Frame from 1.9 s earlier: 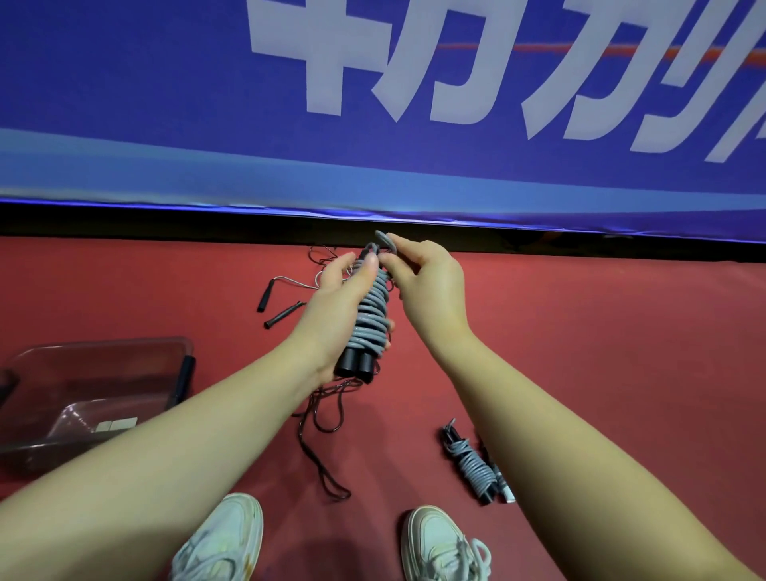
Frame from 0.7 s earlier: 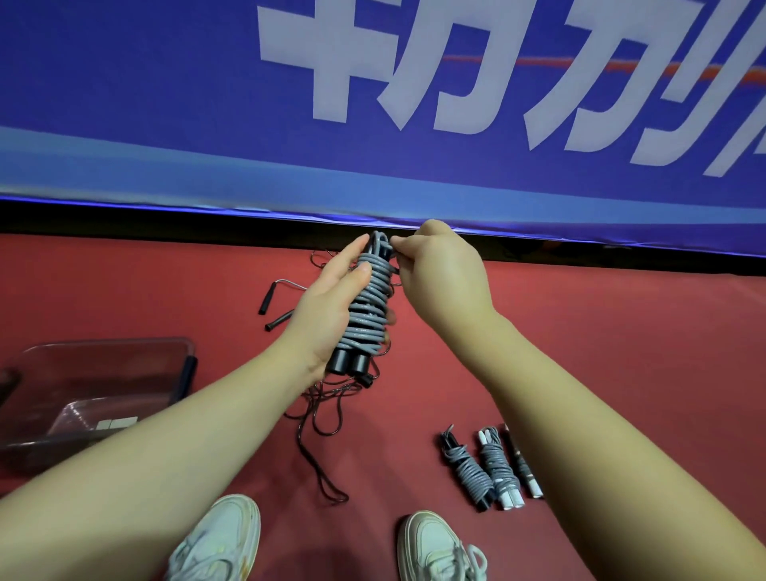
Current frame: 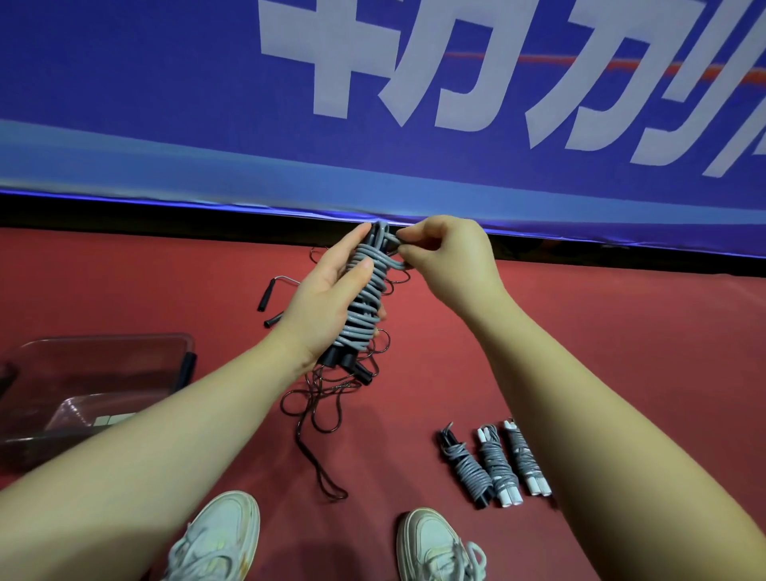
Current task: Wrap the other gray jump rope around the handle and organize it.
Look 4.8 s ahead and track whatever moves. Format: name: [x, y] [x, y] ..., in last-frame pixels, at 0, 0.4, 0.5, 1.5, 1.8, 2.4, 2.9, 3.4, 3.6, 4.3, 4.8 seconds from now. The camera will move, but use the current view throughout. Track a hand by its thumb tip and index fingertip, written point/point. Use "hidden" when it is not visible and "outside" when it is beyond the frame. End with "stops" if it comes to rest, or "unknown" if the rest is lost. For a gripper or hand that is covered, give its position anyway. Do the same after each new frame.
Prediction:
gray jump rope with black handles: [363, 300] [359, 307] [357, 306] [341, 317] [341, 329] [348, 315] [337, 315] [345, 332] [343, 332] [345, 300] [362, 298]
left hand: [370, 263]/[372, 222] [376, 269]/[383, 233] [377, 269]/[386, 232] [369, 284]/[387, 247] [375, 301]/[400, 273] [382, 271]/[408, 269] [380, 266]/[388, 289] [387, 303]/[392, 294] [385, 297]/[393, 293] [376, 307]/[359, 269] [374, 329]/[365, 298]
right hand: [406, 246]/[398, 233] [406, 249]/[401, 235] [401, 256]/[403, 238] [400, 279]/[391, 229] [394, 300]/[393, 273] [397, 261]/[398, 241] [401, 262]/[391, 247] [397, 282]/[388, 276] [400, 270]/[395, 266] [370, 265]/[375, 248] [389, 260]/[390, 260]

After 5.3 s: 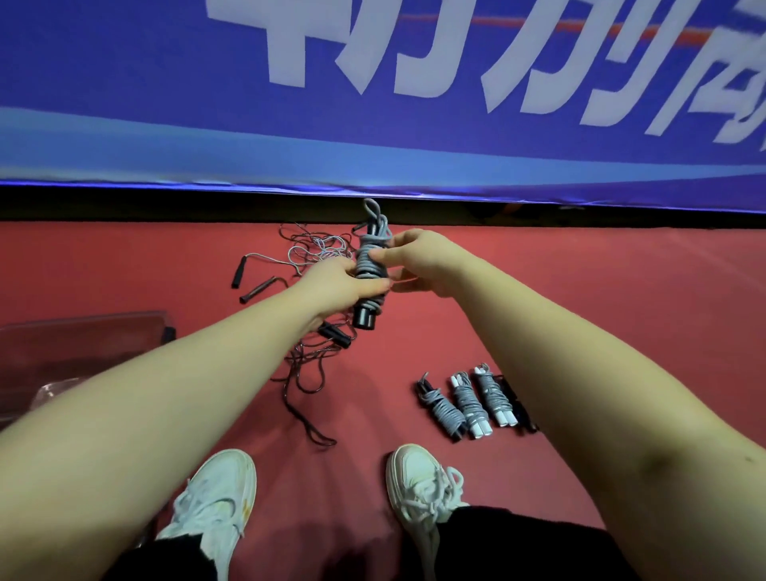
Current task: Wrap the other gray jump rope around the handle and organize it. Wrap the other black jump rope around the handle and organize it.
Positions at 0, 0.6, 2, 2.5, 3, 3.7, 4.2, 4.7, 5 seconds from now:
gray jump rope with black handles: [371, 271] [399, 383] [419, 416] stops
black jump rope: [311, 356] [311, 356] [312, 348] [331, 334] [374, 267] [376, 251] [404, 256] [371, 291] [369, 303]
left hand: [392, 284]/[383, 282] [415, 396]/[401, 380] [298, 369]/[276, 367] [338, 330]/[326, 339] [339, 188]/[330, 210] [373, 139]/[369, 170] [244, 185]/[253, 205] [338, 273]/[351, 237] [336, 233]/[339, 245]
right hand: [367, 257]/[377, 254] [398, 371]/[409, 358] [324, 388]/[327, 386] [326, 354]/[345, 314] [382, 306]/[403, 299] [370, 253]/[367, 262] [405, 185]/[400, 190] [365, 224]/[358, 197] [366, 229]/[359, 222]

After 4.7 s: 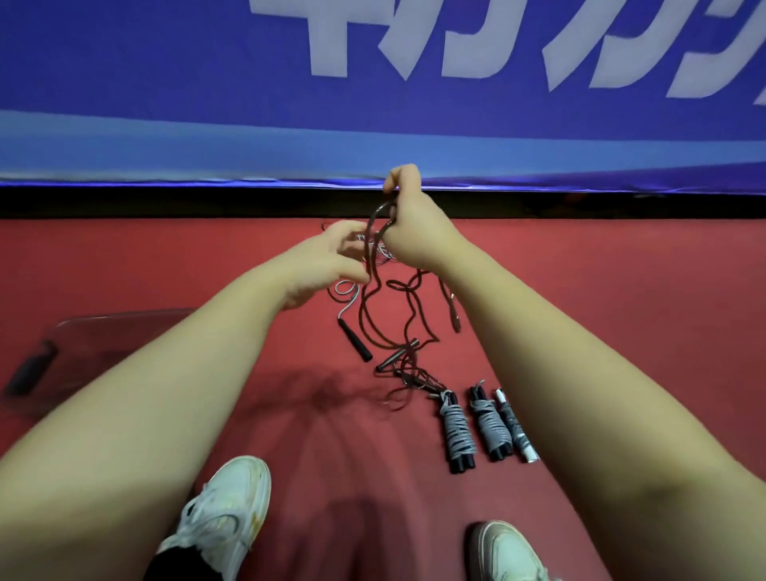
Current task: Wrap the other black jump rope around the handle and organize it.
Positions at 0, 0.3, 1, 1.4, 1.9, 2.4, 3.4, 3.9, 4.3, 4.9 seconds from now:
black jump rope: [401, 300] [399, 313] [378, 286] [357, 306] [379, 287] [370, 277] [356, 308] [341, 317] [342, 330] [329, 333]
left hand: [364, 281]/[380, 240] [363, 237]/[364, 250] [353, 296]/[348, 251] [360, 243]/[358, 260] [355, 176]/[354, 202] [278, 273]/[283, 279] [363, 326]/[363, 312] [341, 333]/[356, 325] [355, 346]/[363, 337] [342, 341]/[344, 332]
right hand: [394, 227]/[386, 195] [397, 231]/[389, 223] [379, 174]/[367, 199] [348, 218]/[346, 164] [367, 352]/[364, 353] [430, 280]/[429, 296] [434, 217]/[438, 200] [442, 301]/[450, 282] [384, 300]/[388, 299] [369, 295]/[371, 301]

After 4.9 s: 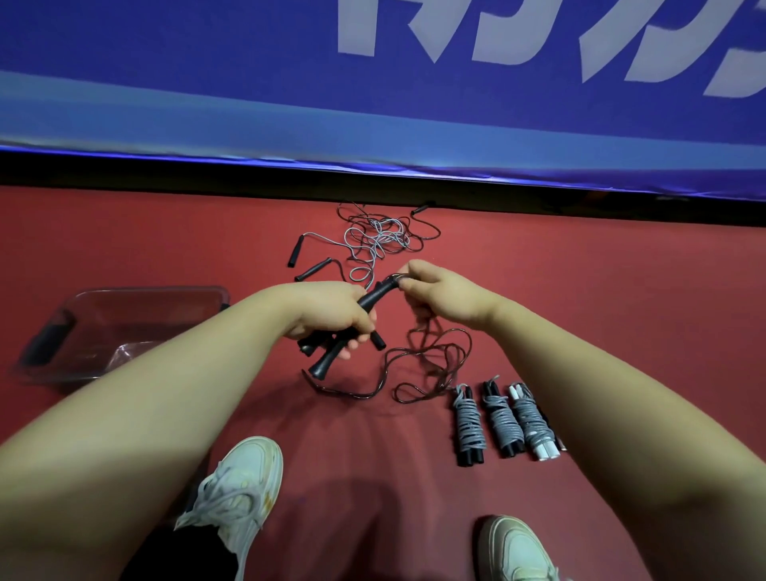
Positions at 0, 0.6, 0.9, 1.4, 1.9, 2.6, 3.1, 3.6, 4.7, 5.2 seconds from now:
black jump rope: [356, 320] [328, 288] [326, 257] [332, 211] [300, 206] [317, 217] [314, 227] [347, 221] [374, 298] [354, 307]
left hand: [368, 329]/[371, 320] [355, 277]/[351, 277] [340, 232]/[341, 235] [342, 169]/[340, 184] [302, 158]/[301, 171] [328, 183]/[321, 186] [327, 201]/[331, 199] [366, 200]/[366, 199] [394, 322]/[381, 311] [379, 293]/[379, 302]
right hand: [398, 284]/[400, 290] [409, 256]/[411, 278] [379, 258]/[381, 279] [400, 284]/[413, 257] [459, 331]/[461, 310] [356, 262]/[346, 284] [336, 298]/[330, 271] [345, 274]/[363, 272] [397, 271]/[391, 244] [385, 258]/[355, 241]

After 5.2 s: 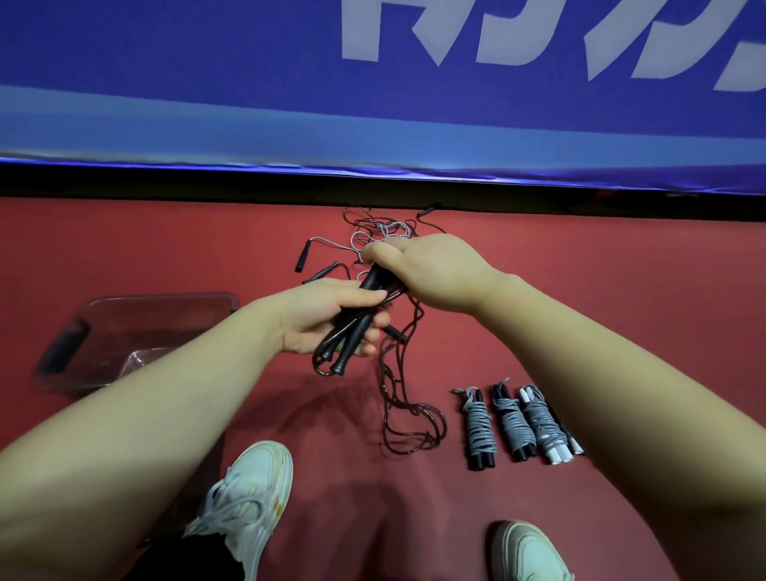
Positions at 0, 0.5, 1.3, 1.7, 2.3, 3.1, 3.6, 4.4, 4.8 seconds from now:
black jump rope: [363, 311] [285, 283] [295, 182] [302, 189] [294, 242] [338, 274] [338, 285] [351, 302] [349, 309]
left hand: [387, 298]/[387, 306] [294, 248]/[289, 255] [291, 127]/[294, 139] [319, 133]/[326, 142] [311, 207]/[306, 215] [365, 287]/[367, 281] [366, 306]/[349, 302] [377, 313]/[350, 312] [373, 329]/[341, 323]
right hand: [393, 262]/[362, 245] [384, 298]/[394, 307] [358, 267]/[357, 288] [355, 248]/[325, 290] [349, 268]/[358, 258] [349, 259]/[352, 239] [352, 278]/[363, 255] [377, 290]/[369, 263] [387, 276]/[375, 260]

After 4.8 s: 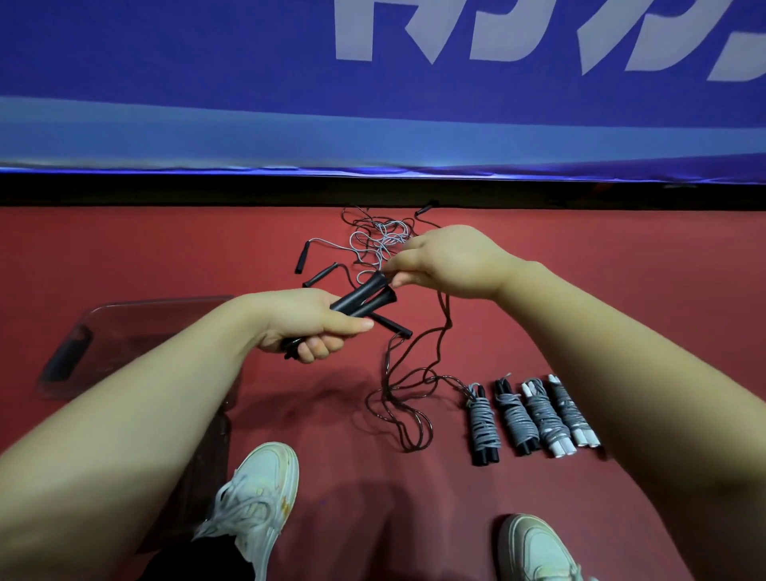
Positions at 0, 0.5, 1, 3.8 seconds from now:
black jump rope: [351, 309] [335, 307] [346, 316] [340, 251]
left hand: [375, 329]/[343, 324] [372, 273]/[352, 319] [379, 287]/[367, 332] [359, 229]/[342, 247]
right hand: [387, 276]/[375, 260] [390, 266]/[412, 270] [395, 232]/[403, 253] [369, 292]/[381, 305]

